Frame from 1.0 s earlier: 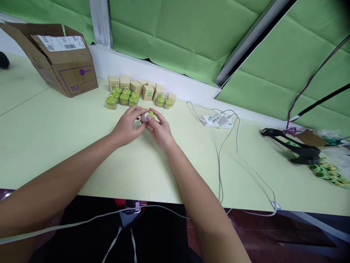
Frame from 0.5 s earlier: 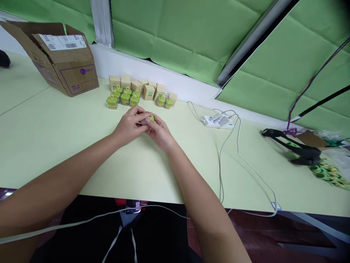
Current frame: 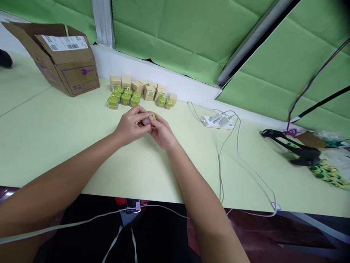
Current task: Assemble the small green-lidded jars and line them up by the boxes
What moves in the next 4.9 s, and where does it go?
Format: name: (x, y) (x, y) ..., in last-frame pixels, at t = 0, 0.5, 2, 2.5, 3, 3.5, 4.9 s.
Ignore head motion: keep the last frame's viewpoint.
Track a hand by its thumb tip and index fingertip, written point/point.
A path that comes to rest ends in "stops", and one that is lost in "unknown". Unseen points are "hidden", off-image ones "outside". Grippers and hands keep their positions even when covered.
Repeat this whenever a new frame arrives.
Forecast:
green jar lid with loop: (153, 118) (151, 118) (160, 121) stops
small clear plastic jar: (146, 121) (145, 122) hidden hidden (141, 117) hidden hidden
left hand: (148, 122)/(154, 115) (147, 123)/(152, 118) (145, 129)/(147, 124) (144, 129)/(146, 125) (144, 128)/(147, 123) (144, 127)/(146, 123) (138, 128)/(145, 124)
right hand: (148, 116)/(145, 114) (146, 115)/(145, 114) (156, 115)/(160, 117) stops

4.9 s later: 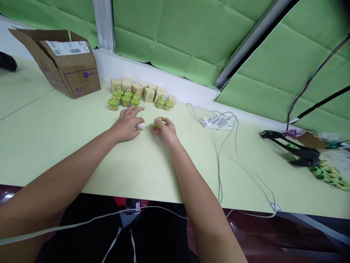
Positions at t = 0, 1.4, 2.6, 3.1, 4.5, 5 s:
green jar lid with loop: (158, 122) (159, 122) (146, 120) (146, 120) (153, 125) (152, 124)
left hand: (138, 129)/(144, 125) (134, 130)/(142, 117) (149, 127)/(151, 113) (149, 127)/(150, 113) (151, 131)/(152, 129) (151, 130)/(152, 128)

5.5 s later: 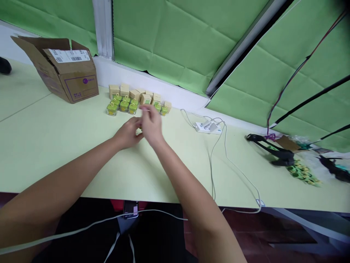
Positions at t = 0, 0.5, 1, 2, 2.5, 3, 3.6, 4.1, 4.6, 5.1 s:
green jar lid with loop: (148, 126) (145, 124) (144, 122) (145, 125) (145, 124) (146, 124) (147, 124) (154, 129) (151, 132) (146, 137)
right hand: (138, 109)/(135, 111) (160, 120)/(158, 121) (150, 120)/(146, 127) (148, 123)/(147, 123) (147, 124)/(147, 124) (146, 124)/(148, 124) (149, 122)/(151, 125) (156, 123)/(153, 126) (151, 131)/(148, 131) (149, 136)/(145, 137)

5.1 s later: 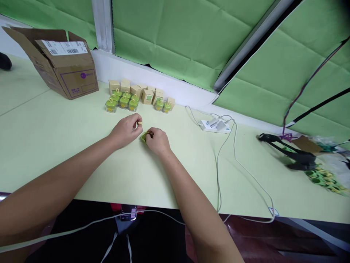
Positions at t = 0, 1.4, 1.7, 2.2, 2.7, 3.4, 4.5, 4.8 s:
green jar lid with loop: (145, 136) (150, 143) (156, 148) (154, 146) (144, 127) stops
left hand: (139, 127)/(139, 126) (144, 146)/(153, 141) (145, 148)/(156, 140) (154, 152)/(158, 146) (145, 134)/(148, 124) (145, 132)/(152, 122) stops
right hand: (149, 135)/(145, 135) (158, 121)/(159, 124) (158, 121)/(159, 124) (165, 119)/(165, 121) (158, 120)/(159, 118) (148, 126)/(148, 127) (148, 128)/(142, 127) (146, 126)/(145, 125)

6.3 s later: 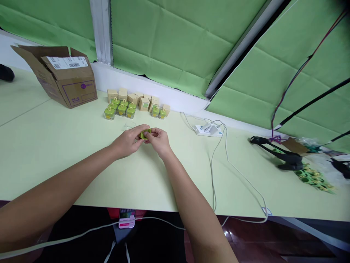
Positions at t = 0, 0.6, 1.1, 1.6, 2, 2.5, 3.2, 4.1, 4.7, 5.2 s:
green jar lid with loop: (145, 134) (152, 129) (156, 131) (149, 129) (147, 128) (146, 129) (145, 130) (147, 129) stops
small pale pink roll: hidden (130, 134) (129, 134) (138, 129) (143, 130) (142, 130) stops
left hand: (144, 139)/(150, 128) (133, 124)/(133, 116) (131, 137)/(129, 134) (141, 133)/(139, 128) (146, 132)/(144, 127) (146, 129)/(143, 126) (143, 128)/(143, 125) (146, 132)/(142, 123) stops
right hand: (144, 132)/(146, 133) (149, 129)/(153, 131) (151, 129)/(155, 127) (154, 127)/(151, 126) (147, 129)/(146, 125) (147, 126)/(147, 126) (146, 128)/(145, 125) (146, 129)/(147, 124) stops

